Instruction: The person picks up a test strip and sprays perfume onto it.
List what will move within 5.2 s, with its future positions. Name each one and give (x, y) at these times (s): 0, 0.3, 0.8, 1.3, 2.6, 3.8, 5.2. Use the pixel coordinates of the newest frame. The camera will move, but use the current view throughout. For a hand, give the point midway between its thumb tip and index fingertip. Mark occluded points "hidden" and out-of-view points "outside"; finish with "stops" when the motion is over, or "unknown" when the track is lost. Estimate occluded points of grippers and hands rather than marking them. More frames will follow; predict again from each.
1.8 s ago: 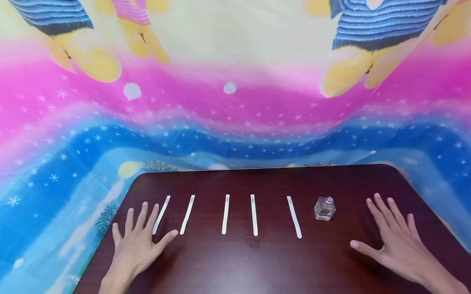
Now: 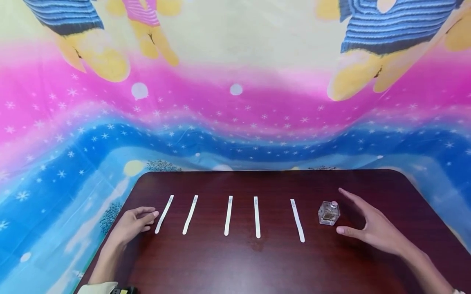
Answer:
white paper test strip: (164, 214) (164, 214) (165, 214) (165, 212) (168, 208) (194, 206) (220, 209)
glass perfume bottle: (329, 213) (329, 213) (330, 214) (328, 212) (334, 205) (335, 210) (316, 210)
left hand: (158, 212) (159, 214) (163, 219) (162, 220) (168, 216) (195, 214) (220, 217)
right hand: (342, 209) (337, 209) (330, 209) (323, 210) (330, 204) (338, 196) (315, 194)

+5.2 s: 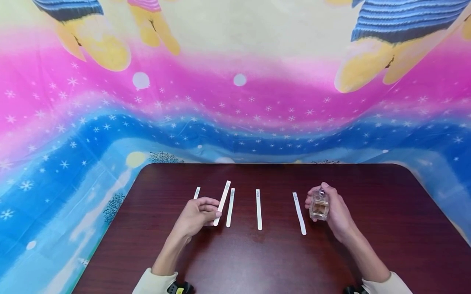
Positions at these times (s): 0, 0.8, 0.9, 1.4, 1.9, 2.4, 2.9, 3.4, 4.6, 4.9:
white paper test strip: (222, 203) (243, 204) (246, 205) (257, 206) (261, 207) (262, 208) (262, 208) (264, 208) (263, 208) (259, 207)
glass perfume bottle: (319, 205) (302, 204) (299, 204) (290, 202) (286, 201) (283, 201) (284, 201) (284, 201) (292, 199) (294, 199)
left hand: (222, 210) (244, 212) (247, 213) (258, 214) (262, 215) (262, 216) (263, 216) (265, 218) (264, 217) (260, 214)
right hand: (319, 189) (300, 188) (298, 188) (288, 186) (285, 185) (285, 184) (285, 186) (285, 187) (294, 182) (296, 182)

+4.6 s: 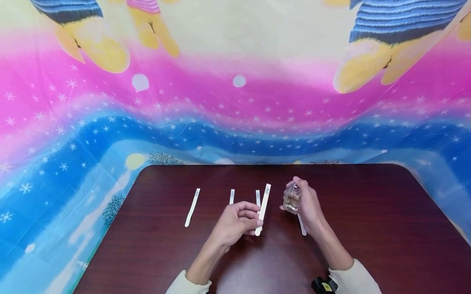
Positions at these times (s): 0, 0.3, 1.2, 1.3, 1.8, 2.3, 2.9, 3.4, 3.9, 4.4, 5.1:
white paper test strip: (263, 209) (260, 208) (236, 200) (233, 199) (214, 201) (194, 204) (175, 205) (167, 207) (164, 208) (163, 208) (167, 200)
glass perfume bottle: (291, 199) (294, 200) (309, 201) (310, 201) (317, 204) (326, 206) (332, 206) (334, 207) (335, 208) (333, 208) (330, 207)
left hand: (264, 218) (260, 215) (235, 209) (232, 209) (211, 208) (191, 208) (174, 210) (164, 211) (162, 212) (161, 212) (171, 209)
right hand: (294, 182) (296, 182) (308, 184) (310, 184) (317, 186) (326, 188) (332, 189) (334, 190) (335, 190) (333, 190) (330, 190)

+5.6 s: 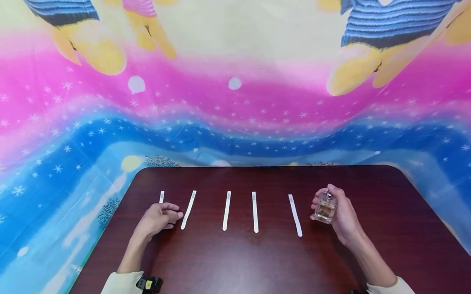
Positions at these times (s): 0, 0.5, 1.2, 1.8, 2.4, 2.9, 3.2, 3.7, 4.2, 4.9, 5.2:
white paper test strip: (189, 210) (188, 209) (192, 208) (194, 208) (204, 195) (222, 188) (228, 190) (240, 196) (246, 197) (255, 201) (259, 203)
glass perfume bottle: (325, 208) (323, 208) (320, 207) (320, 207) (315, 203) (310, 201) (308, 199) (303, 198) (296, 197) (291, 200) (292, 199)
left hand: (182, 213) (186, 215) (189, 218) (190, 218) (205, 208) (222, 203) (229, 204) (240, 208) (246, 210) (257, 214) (260, 215)
right hand: (327, 190) (324, 190) (321, 189) (322, 190) (316, 186) (311, 183) (309, 183) (304, 182) (298, 180) (291, 184) (293, 182)

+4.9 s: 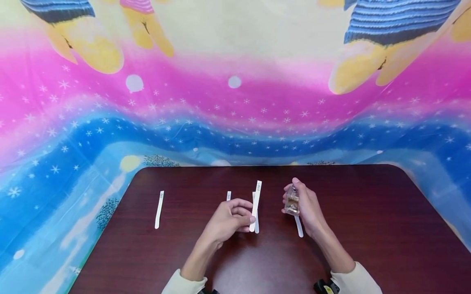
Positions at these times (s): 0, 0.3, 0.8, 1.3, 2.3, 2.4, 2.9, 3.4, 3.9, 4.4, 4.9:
white paper test strip: (255, 206) (260, 208) (260, 207) (265, 209) (267, 208) (267, 209) (267, 209) (261, 207) (250, 203) (230, 201) (207, 201)
glass perfume bottle: (292, 201) (293, 200) (294, 199) (290, 199) (284, 202) (284, 202) (283, 200) (294, 202) (306, 206) (317, 207) (322, 209)
left hand: (257, 214) (261, 216) (261, 215) (266, 218) (269, 217) (269, 217) (269, 217) (263, 216) (251, 212) (230, 210) (207, 209)
right hand: (292, 184) (294, 182) (295, 182) (290, 183) (285, 187) (285, 187) (284, 186) (295, 184) (309, 188) (318, 189) (324, 190)

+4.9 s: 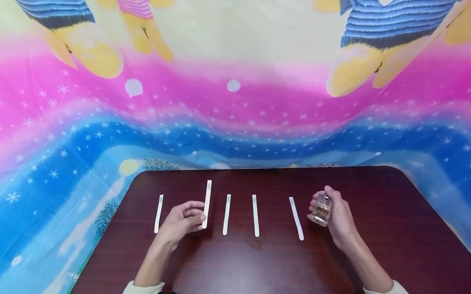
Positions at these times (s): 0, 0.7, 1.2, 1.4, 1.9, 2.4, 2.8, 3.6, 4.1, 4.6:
white paper test strip: (207, 204) (193, 207) (191, 208) (191, 208) (191, 209) (191, 211) (192, 211) (192, 201) stops
left hand: (207, 212) (193, 215) (190, 216) (189, 216) (189, 216) (191, 218) (190, 219) (205, 212) (222, 216) (228, 221)
right hand: (324, 192) (325, 191) (324, 191) (325, 190) (325, 190) (325, 190) (325, 191) (325, 191) (322, 191) (314, 189)

